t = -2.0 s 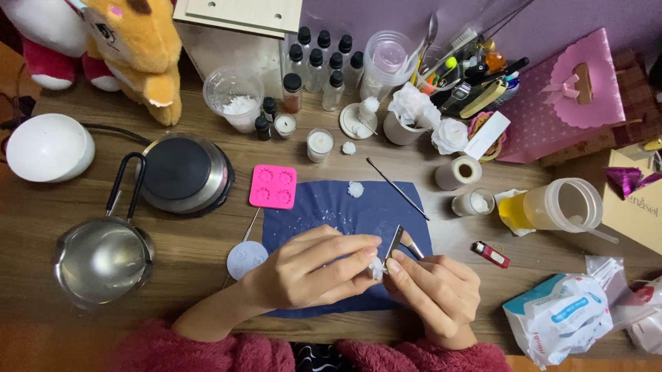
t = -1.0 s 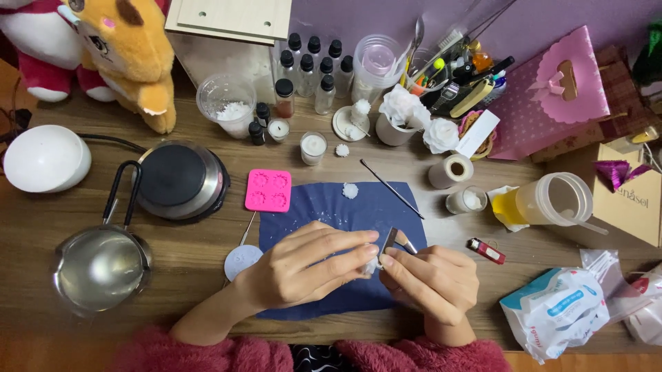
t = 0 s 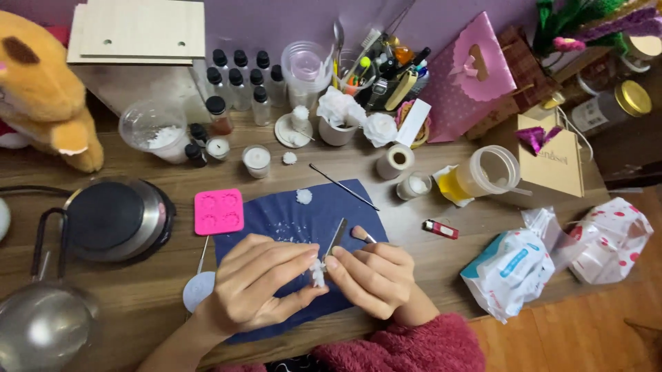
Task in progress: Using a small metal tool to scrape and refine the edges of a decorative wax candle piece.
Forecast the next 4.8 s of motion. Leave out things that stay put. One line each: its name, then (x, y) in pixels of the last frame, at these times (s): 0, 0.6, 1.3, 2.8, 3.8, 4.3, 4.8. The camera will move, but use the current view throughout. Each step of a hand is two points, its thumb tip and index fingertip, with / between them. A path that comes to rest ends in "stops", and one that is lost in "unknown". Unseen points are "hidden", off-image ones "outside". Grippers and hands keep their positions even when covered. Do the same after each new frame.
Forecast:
white wax flower piece: (318, 273) (290, 249) (286, 244) (304, 257) (310, 256) (305, 250) (300, 240)
left hand: (325, 283)/(314, 257) (297, 256)/(290, 233) (293, 259)/(288, 226) (305, 272)/(308, 243) (314, 268)/(311, 244) (304, 265)/(314, 236) (306, 255)/(308, 225)
right hand: (339, 267)/(331, 261) (341, 249)/(328, 254) (327, 250)/(329, 242) (332, 252)/(329, 249) (345, 240)/(333, 249) (336, 261)/(334, 259) (321, 240)/(326, 236)

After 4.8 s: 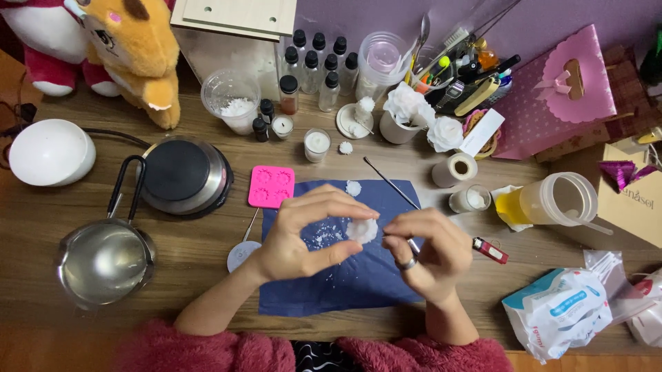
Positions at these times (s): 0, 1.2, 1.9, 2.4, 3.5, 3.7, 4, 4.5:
white wax flower piece: (362, 230) (367, 239) (368, 240) (367, 236) (369, 233) (367, 235) (367, 234) (368, 244)
small flat metal scraping blade: (387, 238) (388, 244) hidden hidden (402, 241) (401, 241) (400, 240) (396, 239)
left hand: (366, 247)/(374, 217) (367, 255)/(375, 246) (366, 258)/(374, 245) (366, 254)/(371, 243) (371, 244)/(370, 215) (370, 244)/(368, 218) (370, 245)/(367, 217) (365, 252)/(369, 228)
right hand: (381, 234)/(385, 232) (393, 227)/(383, 246) (399, 237)/(385, 239) (387, 245)/(378, 241) (394, 240)/(387, 245) (389, 245)/(388, 246) (393, 246)/(389, 245) (388, 252)/(388, 250)

